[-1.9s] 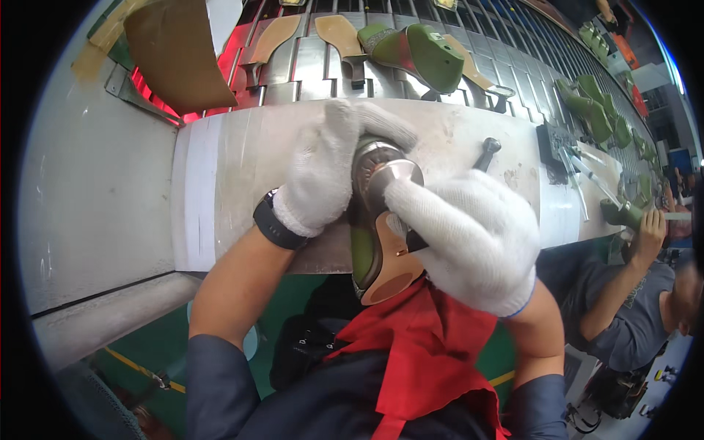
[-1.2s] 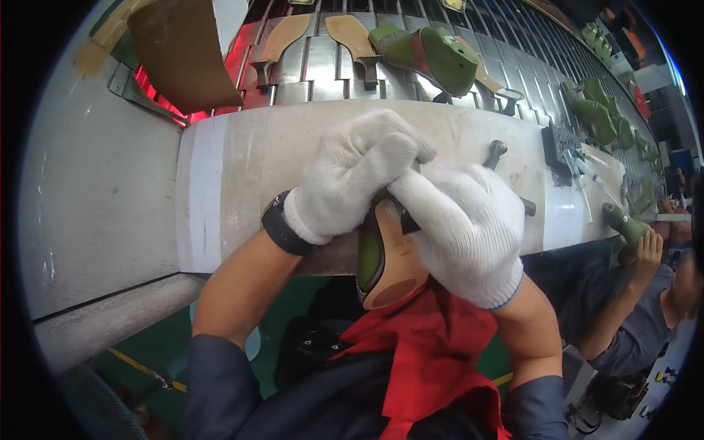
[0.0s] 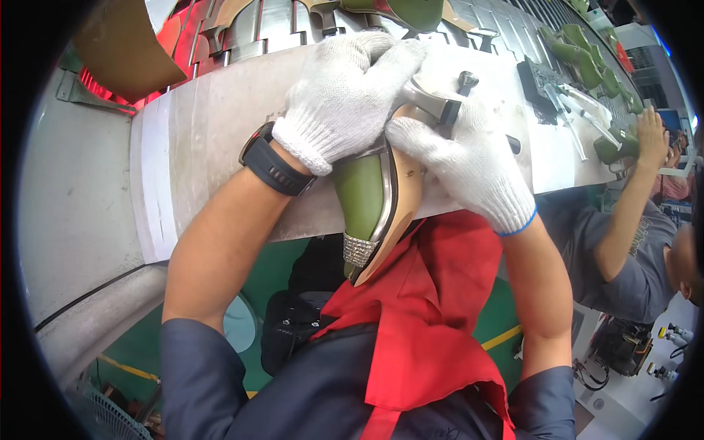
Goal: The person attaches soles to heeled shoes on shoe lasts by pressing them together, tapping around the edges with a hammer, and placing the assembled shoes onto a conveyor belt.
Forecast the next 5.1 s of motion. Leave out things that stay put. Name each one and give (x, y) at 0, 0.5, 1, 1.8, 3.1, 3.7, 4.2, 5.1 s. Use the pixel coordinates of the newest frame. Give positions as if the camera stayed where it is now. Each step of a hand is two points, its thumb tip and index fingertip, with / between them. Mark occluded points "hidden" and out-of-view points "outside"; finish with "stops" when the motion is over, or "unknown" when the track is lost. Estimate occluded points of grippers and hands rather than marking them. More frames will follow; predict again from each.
silver heeled shoe with tan sole on green last: (380, 185) (369, 177) (322, 168) (324, 160) (348, 136) (349, 131) (347, 133) (321, 129)
black cobbler's hammer: (466, 97) (466, 97) (466, 97) (466, 97) (485, 150) (462, 45) (428, 187) (363, 258)
left hand: (417, 57)/(417, 65) (348, 110)/(333, 38) (335, 210)/(297, 145) (342, 220)/(313, 163) (345, 162)/(360, 62) (340, 168)/(356, 74) (346, 163)/(355, 67) (311, 156)/(312, 94)
right hand: (387, 140)/(397, 109) (348, 147)/(374, 100) (355, 179)/(323, 107) (342, 195)/(319, 116) (436, 141)/(442, 99) (417, 55)/(404, 43) (374, 189)/(375, 146) (334, 247)/(323, 215)

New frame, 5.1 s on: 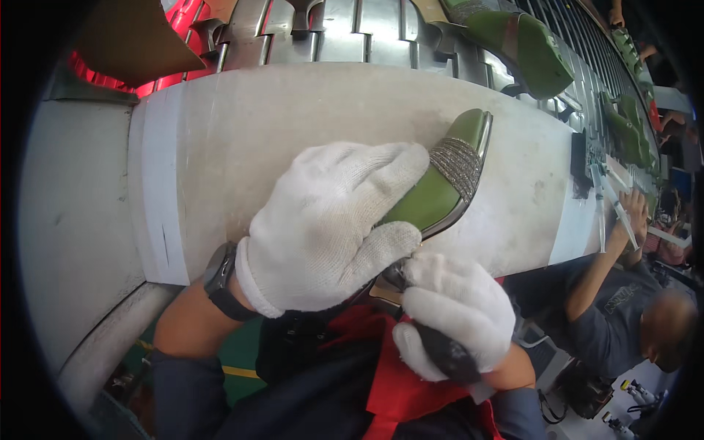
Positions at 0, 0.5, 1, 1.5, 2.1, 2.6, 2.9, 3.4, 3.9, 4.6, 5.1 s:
silver heeled shoe with tan sole on green last: (424, 200) (423, 202) (415, 201) (425, 207) (528, 325) (450, 434) (342, 262) (337, 250) (335, 236) stops
black cobbler's hammer: (442, 346) (450, 337) (567, 292) (542, 154) outside hidden (468, 378) (503, 358) (484, 351) (430, 423) (485, 363)
left hand: (405, 228)/(420, 151) (395, 226)/(417, 157) (424, 219)/(434, 113) (412, 233)/(442, 119) (531, 320)/(633, 254) (486, 390)/(553, 415) (377, 303)/(365, 304) (392, 307)/(364, 312) (378, 298)/(376, 302) (393, 301)/(385, 295) (372, 308)/(375, 312)
right hand: (400, 315)/(407, 296) (402, 321)/(409, 295) (517, 271)/(536, 230) (517, 125)/(498, 120) outside/(598, 413) outside (429, 353)/(425, 336) (485, 353)/(477, 298) (436, 342)/(433, 309) (396, 399)/(395, 388) (434, 349)/(435, 313)

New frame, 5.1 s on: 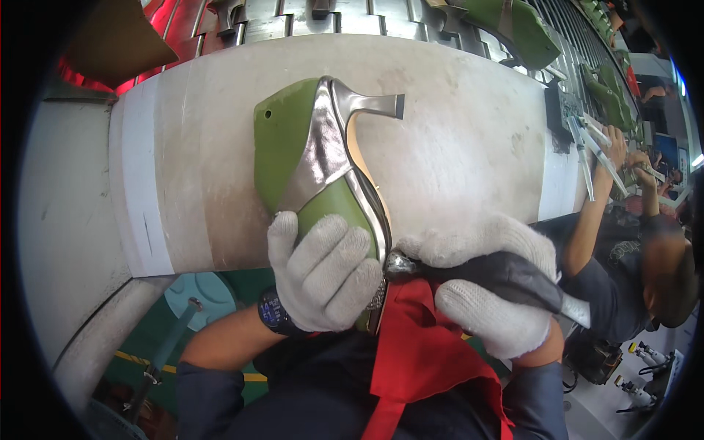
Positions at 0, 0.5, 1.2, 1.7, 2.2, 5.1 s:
silver heeled shoe with tan sole on green last: (328, 187) (335, 204) (344, 198) (338, 182) (324, 170) (537, 37)
black cobbler's hammer: (495, 273) (470, 161) (448, 130) (469, 109) (551, 306) (496, 165)
left hand: (367, 264)/(370, 261) (387, 263)/(383, 273) (388, 260)/(390, 271) (386, 252)/(386, 253) (391, 260)/(376, 243) (418, 121)/(437, 99)
right hand: (436, 286)/(432, 242) (425, 200)/(415, 173) (403, 176)/(396, 137) (397, 151)/(383, 132) (524, 294)/(510, 233) outside

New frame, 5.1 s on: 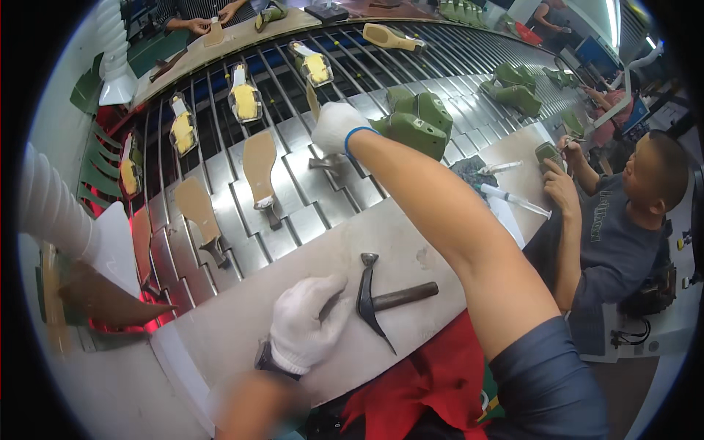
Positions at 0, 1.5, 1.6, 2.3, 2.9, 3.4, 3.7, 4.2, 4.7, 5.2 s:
green last with silver upper and yellow underside: (313, 64) (279, 373) (230, 377) (240, 266) (254, 276) (251, 261) (270, 305) (309, 303) (310, 330) (324, 326)
tan sole with silver heel: (317, 119) (357, 402) (324, 408) (314, 284) (320, 295) (383, 385) (397, 397) outside outside outside
left hand: (341, 296)/(342, 281) (306, 396)/(278, 397) (292, 395)/(266, 362) (194, 323)/(219, 276) (213, 322)/(232, 278) (230, 351)/(236, 283) (229, 428)/(211, 336) outside/(300, 418) outside/(317, 436) outside/(322, 421)
right hand: (327, 137)/(330, 131) (337, 412)/(321, 399) (315, 411)/(297, 407) (310, 269)/(327, 234) (325, 326)/(334, 319) (404, 398)/(388, 386) (391, 404)/(370, 399) outside outside outside

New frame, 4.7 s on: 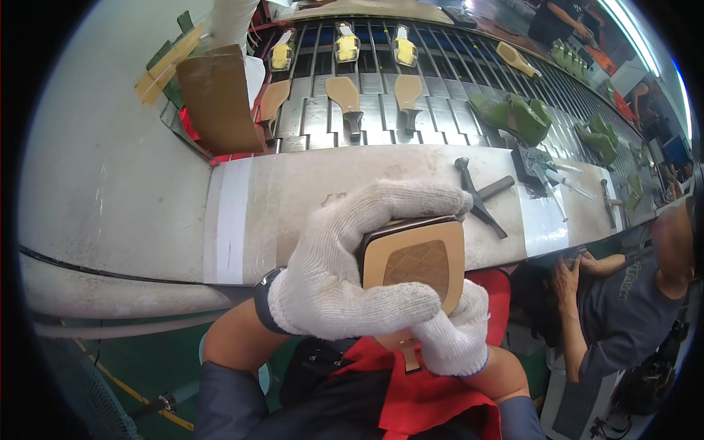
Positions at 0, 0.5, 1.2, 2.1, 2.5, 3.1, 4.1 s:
green last with silver upper and yellow underside: (380, 233) (392, 234) (408, 235) (383, 243) (354, 273) (341, 250) (369, 256)
tan sole with silver heel: (412, 282) (432, 270) (457, 235) (388, 306) (351, 321) (302, 281) (351, 294)
left hand: (428, 301)/(440, 193) (440, 287)/(453, 176) (426, 129)/(459, 126) (347, 271)/(351, 234) (338, 261)/(303, 245) (346, 286)/(281, 191) (308, 209)/(327, 164)
right hand: (402, 296)/(385, 293) (430, 284)/(403, 268) (459, 222)/(434, 208) (392, 318)/(395, 317) (333, 343)/(346, 326) (332, 305)/(351, 300) (357, 314)/(387, 310)

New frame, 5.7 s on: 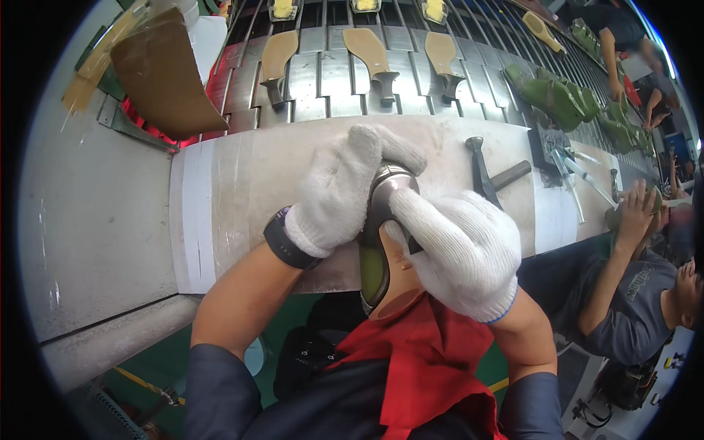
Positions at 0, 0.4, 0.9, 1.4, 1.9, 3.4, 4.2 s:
tan sole with silver heel: (400, 264) (383, 256) (419, 255) (423, 246) (420, 251) hidden hidden
left hand: (352, 115)/(414, 163) (370, 127)/(396, 148) (405, 125)/(416, 119) (405, 152)/(417, 121) (402, 158)/(412, 122) (364, 285)/(350, 239) (381, 264)/(363, 186)
right hand: (414, 230)/(400, 189) (415, 181)/(412, 165) (408, 179)/(434, 165) (406, 190)/(411, 160) (396, 204)/(408, 166) (376, 272)/(369, 221) (497, 192)/(482, 161)

